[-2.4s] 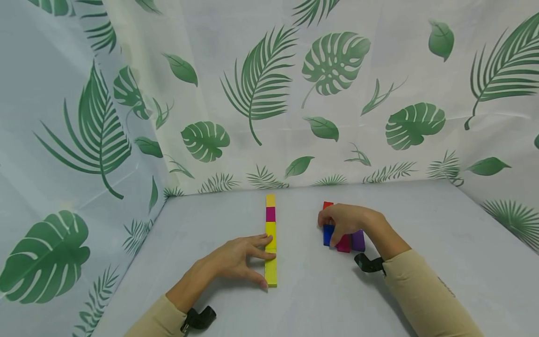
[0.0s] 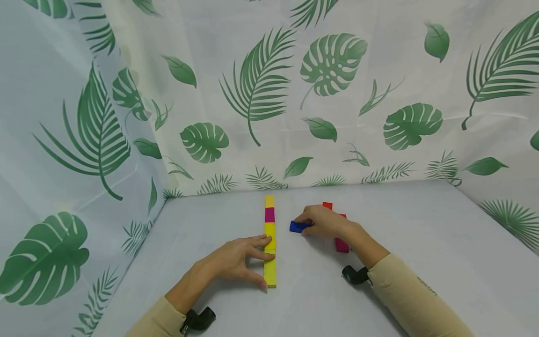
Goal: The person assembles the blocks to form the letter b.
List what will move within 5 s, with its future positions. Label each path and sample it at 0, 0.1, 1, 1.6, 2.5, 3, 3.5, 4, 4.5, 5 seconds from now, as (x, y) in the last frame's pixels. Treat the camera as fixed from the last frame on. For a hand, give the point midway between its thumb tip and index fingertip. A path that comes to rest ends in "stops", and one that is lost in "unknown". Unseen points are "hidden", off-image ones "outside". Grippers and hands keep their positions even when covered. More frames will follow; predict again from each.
blue block: (300, 227) (299, 227) (288, 227) stops
right hand: (306, 228) (306, 228) (299, 227) (297, 227) (296, 227) (296, 228) (295, 229) (295, 228) (296, 221) (306, 208)

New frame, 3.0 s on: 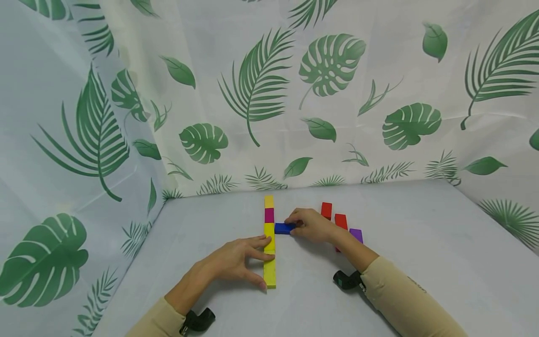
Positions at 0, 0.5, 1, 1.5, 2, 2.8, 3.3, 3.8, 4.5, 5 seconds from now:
right hand: (295, 228) (295, 229) (295, 228) (295, 222) (306, 209) (317, 203) (323, 201) (327, 203) (329, 207) (326, 210)

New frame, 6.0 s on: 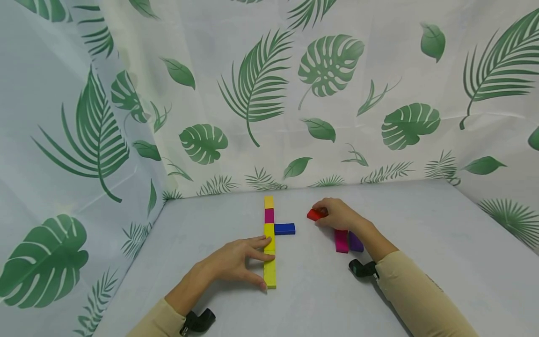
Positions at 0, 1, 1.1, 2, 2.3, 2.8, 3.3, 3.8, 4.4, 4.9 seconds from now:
red block: (316, 215) (312, 214) (312, 213) (310, 220) (308, 225) (307, 229) (306, 229) stops
right hand: (323, 215) (319, 213) (319, 213) (316, 220) (314, 225) (312, 229) stops

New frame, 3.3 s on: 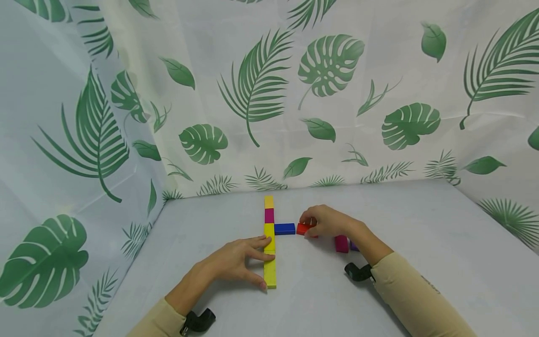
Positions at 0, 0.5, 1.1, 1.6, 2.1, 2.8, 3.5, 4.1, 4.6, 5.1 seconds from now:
right hand: (311, 230) (311, 230) (310, 232) (310, 232) (310, 232) (310, 227) (321, 212) (330, 216) (337, 221) (338, 225)

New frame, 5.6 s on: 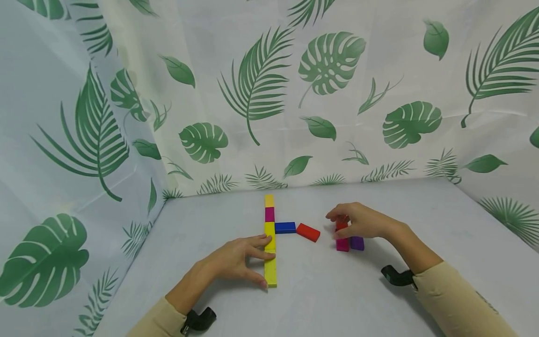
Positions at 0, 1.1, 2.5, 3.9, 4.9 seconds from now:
magenta block: (343, 242) (342, 240) (335, 242) (329, 246) (325, 249)
right hand: (338, 227) (343, 236) (341, 242) (337, 246) (333, 249)

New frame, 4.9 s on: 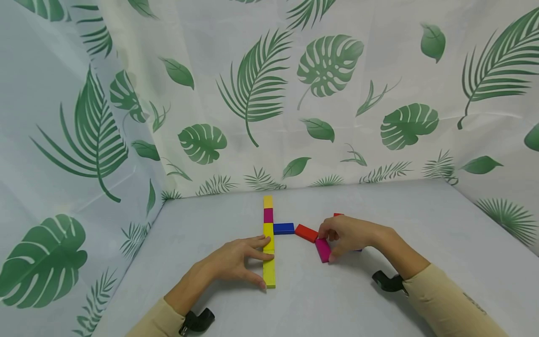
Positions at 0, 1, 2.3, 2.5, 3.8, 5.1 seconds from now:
right hand: (332, 249) (329, 252) (328, 250) (327, 242) (337, 216) (341, 221)

